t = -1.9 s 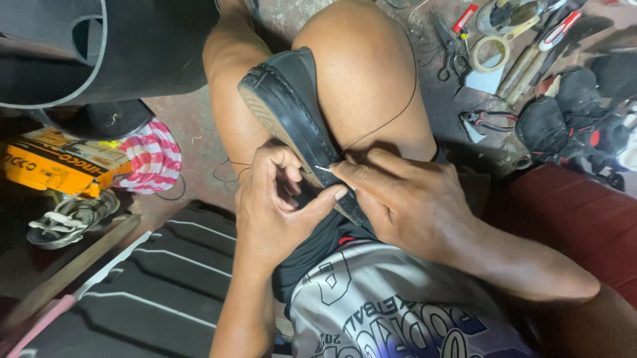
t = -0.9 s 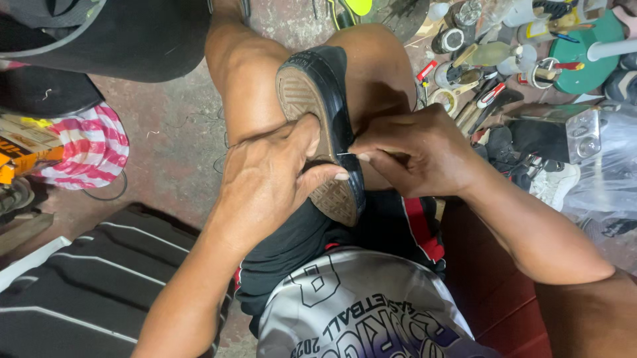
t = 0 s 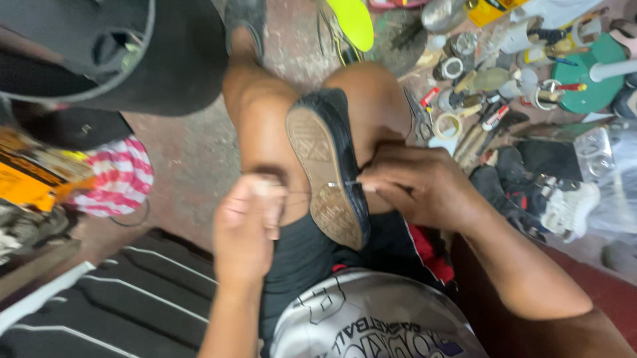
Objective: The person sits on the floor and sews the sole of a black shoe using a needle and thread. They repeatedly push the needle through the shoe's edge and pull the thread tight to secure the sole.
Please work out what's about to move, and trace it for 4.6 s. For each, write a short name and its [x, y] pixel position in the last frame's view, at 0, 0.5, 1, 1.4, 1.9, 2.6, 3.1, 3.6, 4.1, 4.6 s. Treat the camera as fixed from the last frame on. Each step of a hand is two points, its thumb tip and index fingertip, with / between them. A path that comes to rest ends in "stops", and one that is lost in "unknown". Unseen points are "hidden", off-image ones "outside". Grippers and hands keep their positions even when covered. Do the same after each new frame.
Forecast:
black shoe with tan sole: [329, 164] [328, 157] [322, 157] [326, 159] [327, 149] [334, 147] [338, 157] [332, 149] [326, 150] [335, 154]
sewing awl needle: [358, 183] [351, 181] [346, 182] [360, 181] [393, 181] [369, 163] [373, 174] [361, 221] [413, 187] hidden
black thread: [297, 197] [264, 175] [256, 178] [259, 182] [372, 177] [391, 145] [388, 153] [389, 151] [402, 152] [388, 145]
left hand: [262, 184]/[275, 190] [318, 187]/[321, 178] [320, 189]/[313, 180] [336, 192]/[318, 180] [358, 195]/[327, 162] [360, 190]/[356, 178] [349, 194]/[341, 171] [337, 176]/[338, 174] [344, 203]/[347, 158] [368, 213]/[343, 144]
right hand: [371, 186]/[365, 179] [372, 189]/[362, 181] [354, 189]/[369, 185] [355, 194]/[393, 181] [390, 183]/[435, 176] [376, 175]/[413, 168] [377, 182]/[418, 182] [362, 224]/[382, 194] [382, 203]/[383, 196] [463, 116]/[456, 111]

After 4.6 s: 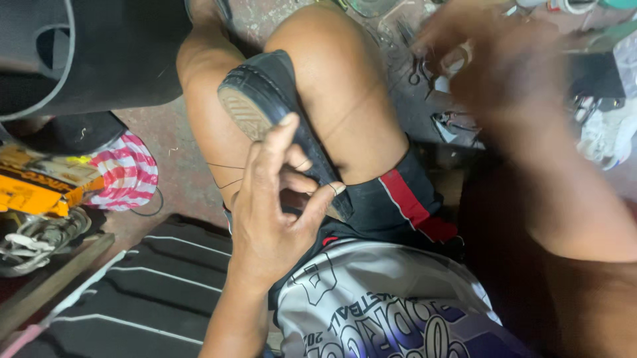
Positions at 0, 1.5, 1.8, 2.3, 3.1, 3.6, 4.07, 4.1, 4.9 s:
black shoe with tan sole: [284, 131] [303, 137] [289, 130] [293, 129] [292, 136] [294, 139] [287, 148] [286, 150] [298, 138]
sewing awl needle: hidden [356, 167] [344, 160] [357, 150] [388, 139] [377, 156] [355, 159] [354, 160] [327, 163]
black thread: [358, 104] [277, 180] [257, 175] [238, 153] [253, 142] [253, 141] [340, 93] [338, 94] [398, 108]
left hand: [339, 189]/[285, 120] [259, 194]/[228, 217] [187, 183]/[180, 185] [302, 170]/[278, 188] [304, 175]/[280, 166] [311, 174]/[276, 176] [314, 182]/[263, 206] [311, 182]/[263, 205] [332, 175]/[284, 160]
right hand: [443, 52]/[434, 47] [319, 175]/[328, 135] [313, 180]/[322, 127] [335, 211]/[345, 105] [350, 167]/[362, 145] [355, 169]/[361, 182] [315, 181]/[323, 183] [314, 180]/[323, 182] [361, 173]/[342, 157]

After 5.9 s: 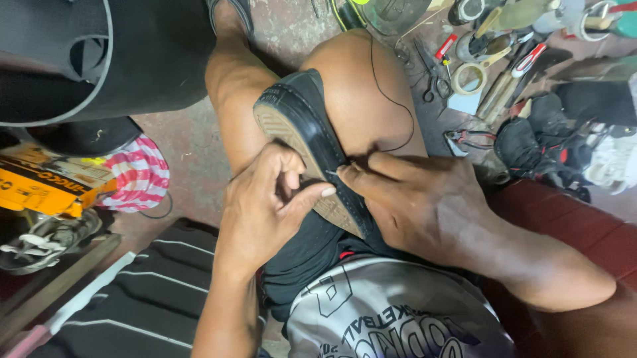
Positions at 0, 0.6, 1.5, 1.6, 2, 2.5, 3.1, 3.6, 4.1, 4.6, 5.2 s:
black shoe with tan sole: [311, 151] [307, 161] [308, 155] [308, 156] [310, 154] [313, 154] [309, 147] [305, 134] [313, 144] [314, 140] [304, 139]
sewing awl needle: [333, 173] [340, 177] [344, 167] [344, 168] [338, 172] [344, 170] [450, 150] [375, 170] [369, 157] [376, 166] [346, 222]
black thread: [406, 117] [378, 102] [287, 196] [290, 197] [254, 189] [252, 193] [368, 149] [396, 127] [370, 150] [385, 91] [315, 183]
left hand: [329, 186]/[291, 171] [332, 193]/[288, 180] [230, 193]/[240, 205] [260, 178]/[269, 183] [309, 181]/[304, 174] [313, 181]/[302, 175] [342, 181]/[292, 151] [361, 178]/[354, 163] [344, 178]/[334, 168] [312, 177]/[308, 165] [314, 186]/[310, 151]
right hand: [368, 199]/[348, 173] [367, 173]/[349, 173] [351, 170]/[348, 161] [351, 171]/[346, 163] [356, 172]/[352, 168] [340, 179]/[375, 168] [392, 143]/[438, 142] [384, 176]/[425, 164] [374, 165]/[421, 162] [350, 201]/[350, 153] [370, 210]/[359, 204]

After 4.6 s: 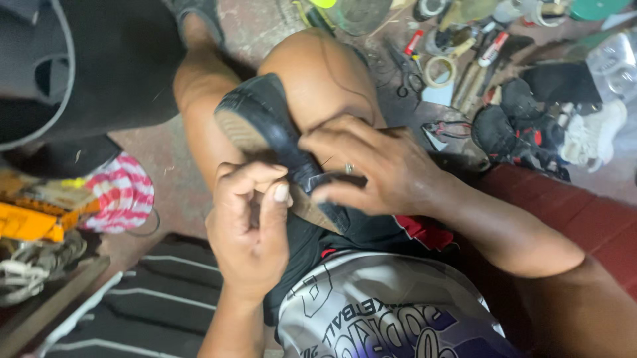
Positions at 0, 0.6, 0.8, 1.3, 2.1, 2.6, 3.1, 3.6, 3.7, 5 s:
black shoe with tan sole: [279, 149] [267, 150] [254, 149] [265, 153] [284, 150] [246, 135] [284, 151] [278, 156] [281, 157] [254, 157]
sewing awl needle: [344, 169] [318, 227] [325, 174] hidden hidden [304, 172] [309, 165] [315, 157] [312, 159] [266, 209]
black thread: [343, 94] [282, 192] [218, 197] [331, 140] [332, 116] [332, 103] [279, 142] [208, 192] [210, 190] [305, 109]
left hand: [281, 186]/[275, 175] [281, 196]/[274, 161] [299, 205]/[279, 155] [318, 210]/[249, 148] [284, 200]/[269, 189] [228, 165]/[217, 152] unknown
right hand: [322, 206]/[318, 158] [341, 213]/[330, 208] [316, 187]/[316, 183] [443, 57]/[418, 39] [308, 211]/[305, 162] [277, 199]/[273, 157] [303, 202]/[302, 160] [310, 219]/[306, 121] [300, 213]/[296, 122] [262, 214]/[279, 212]

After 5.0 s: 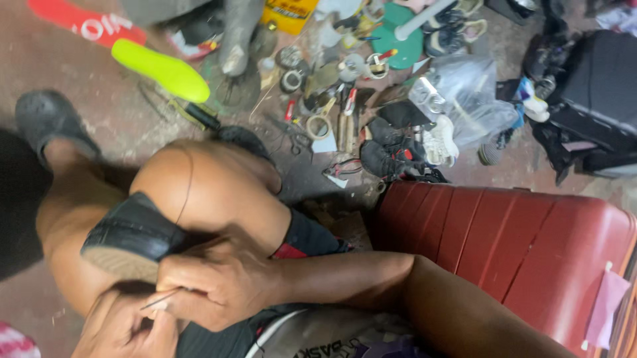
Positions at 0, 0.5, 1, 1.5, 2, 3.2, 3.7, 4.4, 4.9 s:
black shoe with tan sole: [144, 249] [163, 243] [172, 233] [170, 234] [171, 240] [181, 247] [173, 238] [173, 233] [166, 236]
sewing awl needle: [162, 297] [177, 268] [190, 243] [188, 244] [195, 247] [204, 243] [187, 242] [194, 239] [217, 238]
black thread: [188, 189] [233, 213] [233, 183] [232, 183] [229, 184] [157, 290] [101, 290] [108, 296] [224, 200]
left hand: [165, 291]/[155, 291] [144, 275]/[88, 290] [204, 251]/[152, 255] [205, 253]/[151, 257] [194, 265]/[149, 264] [146, 311]/[140, 314] [153, 264]/[162, 253] [175, 260]/[177, 259] [213, 246]/[144, 253]
right hand: [157, 304]/[179, 296] [280, 164]/[278, 160] [222, 237]/[200, 232] [225, 239]/[198, 235] [237, 245]/[205, 240] [213, 245]/[210, 238] [205, 243]/[203, 235] [205, 247]/[221, 220] [232, 220]/[258, 188]

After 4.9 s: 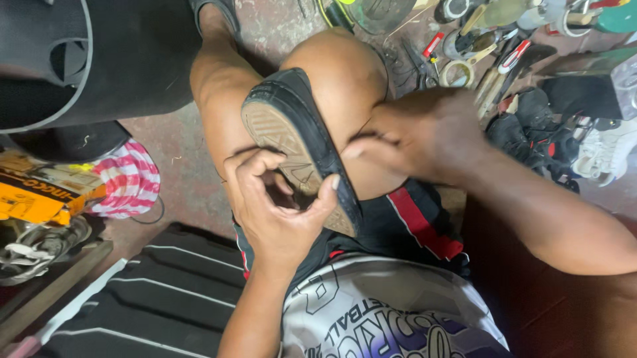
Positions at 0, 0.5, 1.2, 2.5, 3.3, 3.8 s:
black shoe with tan sole: [300, 149] [302, 140] [299, 166] [299, 153] [300, 155] [286, 178]
sewing awl needle: [343, 171] [363, 179] hidden [342, 186] [350, 162] hidden
black thread: [360, 134] [368, 122] hidden [358, 101] [267, 187] [247, 167]
left hand: [334, 177]/[280, 157] [346, 187]/[325, 163] [303, 199]/[304, 171] [322, 199]/[289, 144] [172, 181]/[167, 212] [312, 183]/[281, 171]
right hand: [355, 157]/[391, 135] [372, 188]/[424, 163] [359, 197]/[365, 164] [371, 176]/[354, 154] [316, 180]/[329, 134] [374, 202]/[372, 107]

